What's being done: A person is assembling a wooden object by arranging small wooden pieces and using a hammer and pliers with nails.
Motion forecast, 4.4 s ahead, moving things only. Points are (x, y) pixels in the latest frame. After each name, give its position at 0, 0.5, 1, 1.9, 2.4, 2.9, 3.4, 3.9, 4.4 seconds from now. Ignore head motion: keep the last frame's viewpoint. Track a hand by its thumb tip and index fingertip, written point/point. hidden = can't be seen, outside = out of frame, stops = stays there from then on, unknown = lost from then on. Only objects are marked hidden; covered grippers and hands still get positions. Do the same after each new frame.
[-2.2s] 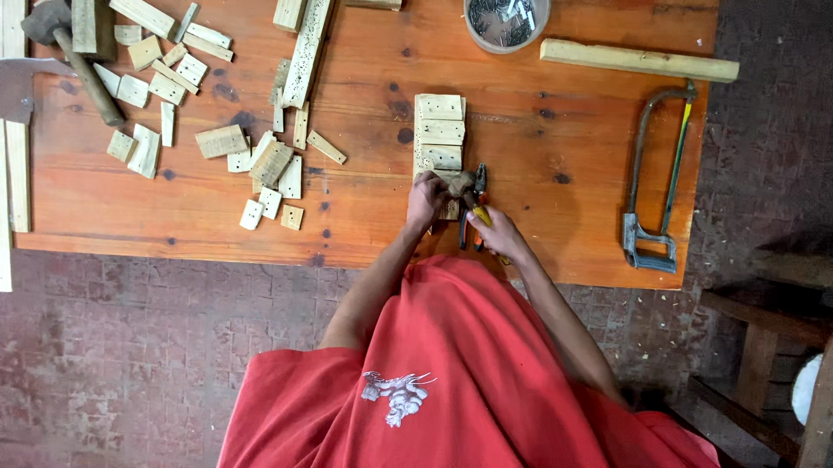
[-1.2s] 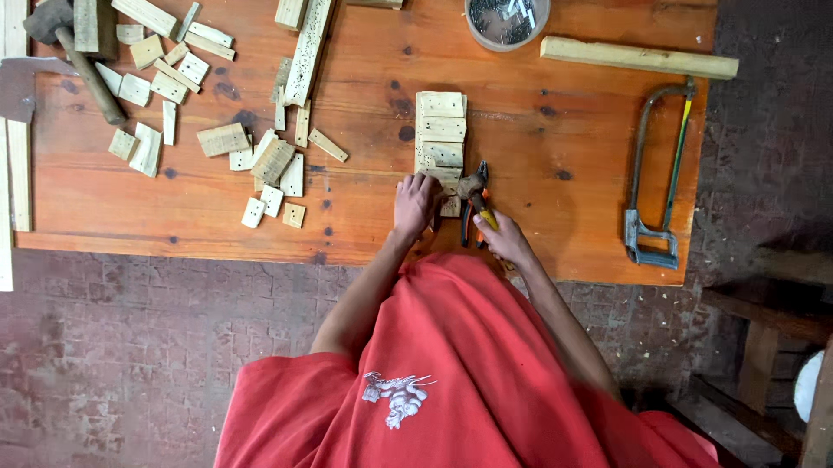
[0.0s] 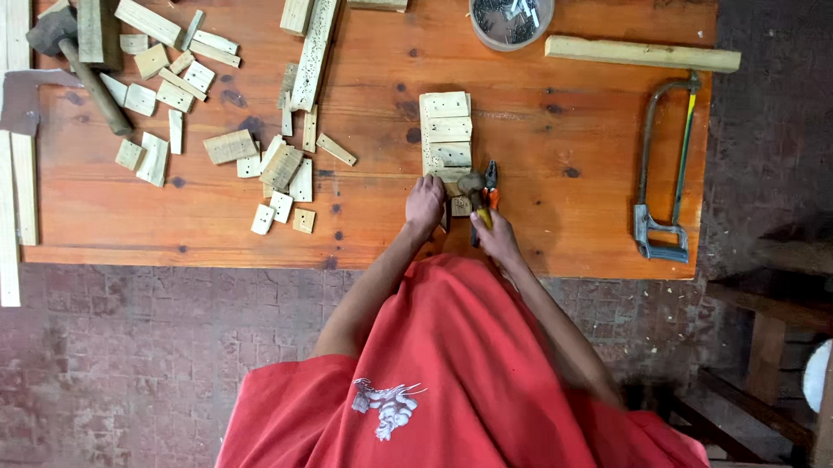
hammer with yellow handle: (482, 211) (486, 209) (480, 208) (520, 172) (521, 152) (523, 150) (527, 142) stops
left hand: (439, 198)/(438, 189) (447, 201)/(438, 188) (442, 200)/(438, 186) (458, 190)/(453, 187) (476, 154)/(469, 157) (489, 30)/(484, 33) (492, 19)/(488, 25) (480, 14)/(482, 14) (485, 19)/(484, 22)
right hand: (475, 212)/(479, 222) (476, 213)/(478, 223) (469, 210)/(478, 221) (512, 178)/(521, 176) (516, 155)/(526, 146) (515, 153)/(527, 144) (519, 147)/(532, 138) stops

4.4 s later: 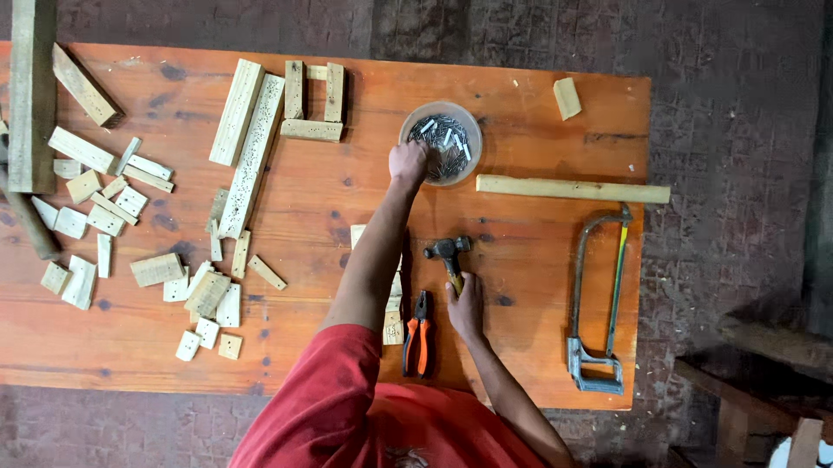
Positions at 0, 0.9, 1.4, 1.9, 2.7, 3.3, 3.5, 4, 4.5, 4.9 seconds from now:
hammer with yellow handle: (456, 277) (453, 283) (424, 341) (400, 368) (388, 366) stops
left hand: (418, 151)/(420, 150) (378, 202)/(388, 215) (345, 300)/(347, 295) (348, 331)/(354, 326) (365, 326)/(366, 321) (365, 325)/(366, 320) (366, 324)/(368, 319) (366, 324)/(366, 318) (367, 325)/(366, 317) (362, 345)/(352, 305)
right hand: (447, 283)/(460, 272) (441, 284)/(455, 283) (415, 345)/(420, 349) (390, 372)/(394, 374) (374, 374)/(386, 373) (377, 365)/(390, 359) (374, 366)/(387, 362) (375, 366)/(387, 359) (373, 371)/(387, 362) (375, 373)/(388, 363)

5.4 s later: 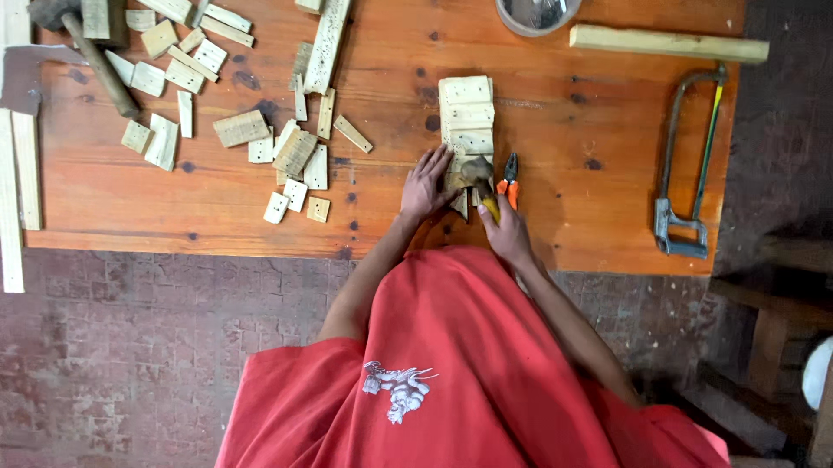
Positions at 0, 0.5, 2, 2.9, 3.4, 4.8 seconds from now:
hammer with yellow handle: (488, 202) (479, 208) (481, 206) (493, 201) (543, 177) (532, 183)
left hand: (461, 193)/(453, 152) (462, 194)/(454, 154) (463, 194)/(452, 153) (461, 195)/(453, 153) (462, 194)/(452, 151) (334, 189)/(313, 167)
right hand: (481, 207)/(489, 205) (473, 211)/(481, 206) (473, 209)/(484, 205) (477, 209)/(490, 197) (534, 189)/(549, 175) (397, 198)/(399, 191)

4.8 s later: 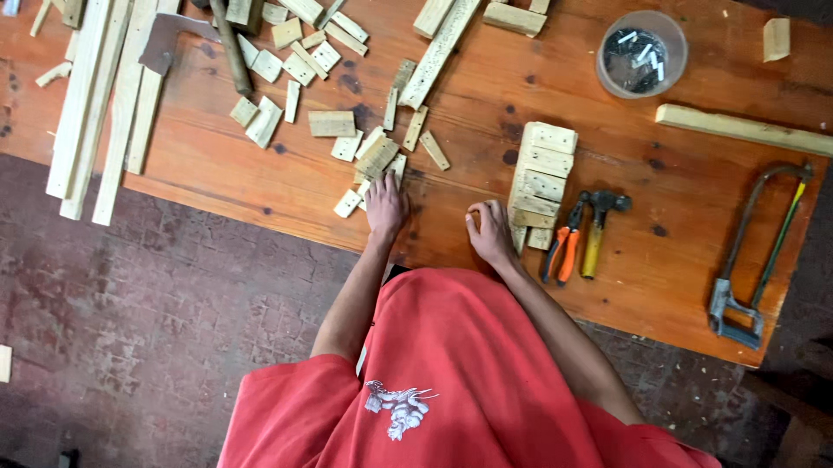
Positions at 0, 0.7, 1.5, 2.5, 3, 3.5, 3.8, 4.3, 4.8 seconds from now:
small pale wooden slat with holes: (396, 170) (428, 185) (531, 237) stops
left hand: (406, 196)/(392, 172) (420, 208)/(420, 180) (512, 248)/(521, 224) (522, 237)/(514, 216) (565, 186)/(563, 177) (589, 126)/(588, 122) (593, 108)/(593, 106) (590, 114)/(592, 114) (559, 133)/(561, 131)
right hand: (467, 217)/(470, 210) (451, 213)/(454, 211) (542, 240)/(549, 221) (553, 247)/(565, 226) (601, 198)/(609, 194) (643, 94)/(647, 94) (635, 83)/(637, 82) (624, 78)/(628, 79) (626, 96)/(628, 95)

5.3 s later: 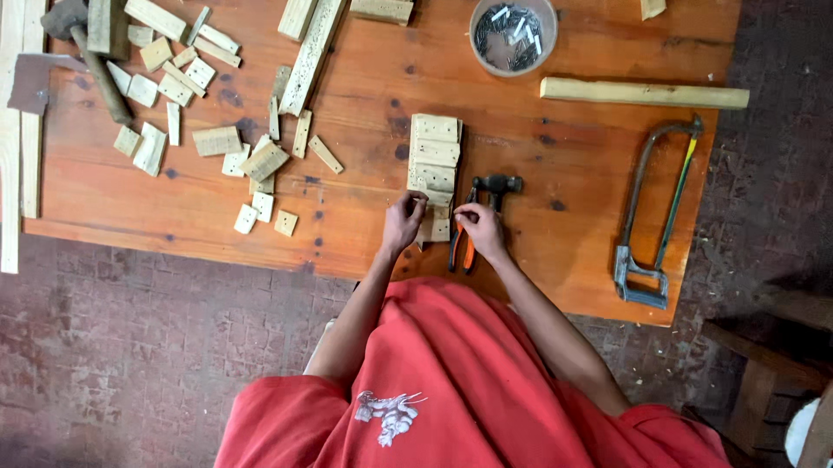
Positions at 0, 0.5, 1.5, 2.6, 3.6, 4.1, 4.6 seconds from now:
hammer with yellow handle: (496, 202) (496, 202) (495, 213) (482, 234) (504, 258) stops
pliers with orange handles: (463, 226) (463, 226) (463, 226) (463, 226) (463, 226) (473, 212) (479, 203)
left hand: (423, 202)/(427, 200) (435, 226)/(436, 221) (447, 230)/(445, 225) (440, 226)/(440, 225) (457, 278)/(455, 260) (455, 257)/(455, 249) (458, 273)/(454, 259)
right hand: (456, 216)/(454, 211) (449, 228)/(447, 223) (481, 223)/(500, 216) (475, 243)/(480, 241) (489, 263)/(497, 262) stops

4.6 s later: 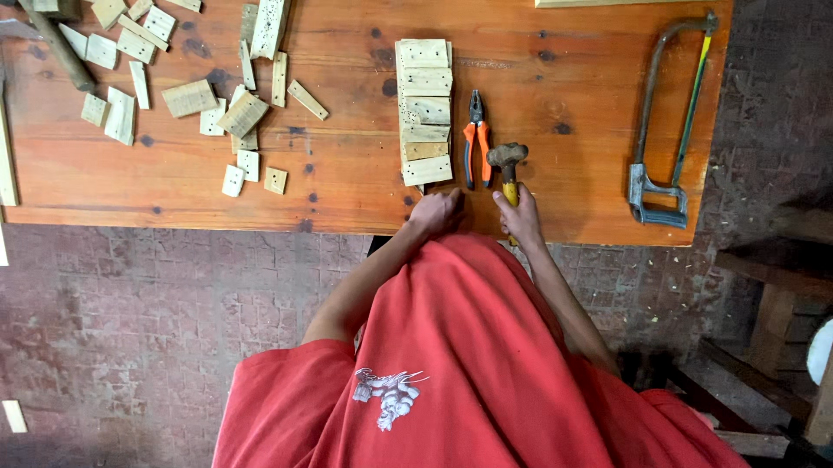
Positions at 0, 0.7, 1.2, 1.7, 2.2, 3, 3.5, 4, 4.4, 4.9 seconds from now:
hammer with yellow handle: (510, 189) (493, 194) (485, 194) (481, 191) (478, 191) (471, 189) stops
left hand: (461, 215)/(456, 202) (440, 172)/(433, 167) (437, 166)/(436, 165) (442, 168)/(440, 165) (442, 166)/(442, 163) (441, 170)/(437, 167) (443, 168)/(440, 165) (441, 169)/(438, 167) (440, 170)/(436, 164) (436, 181)/(427, 142)
right hand: (495, 193)/(503, 192) (480, 201)/(488, 198) (474, 201)/(481, 196) (471, 200)/(478, 198) (468, 199)/(475, 193) stops

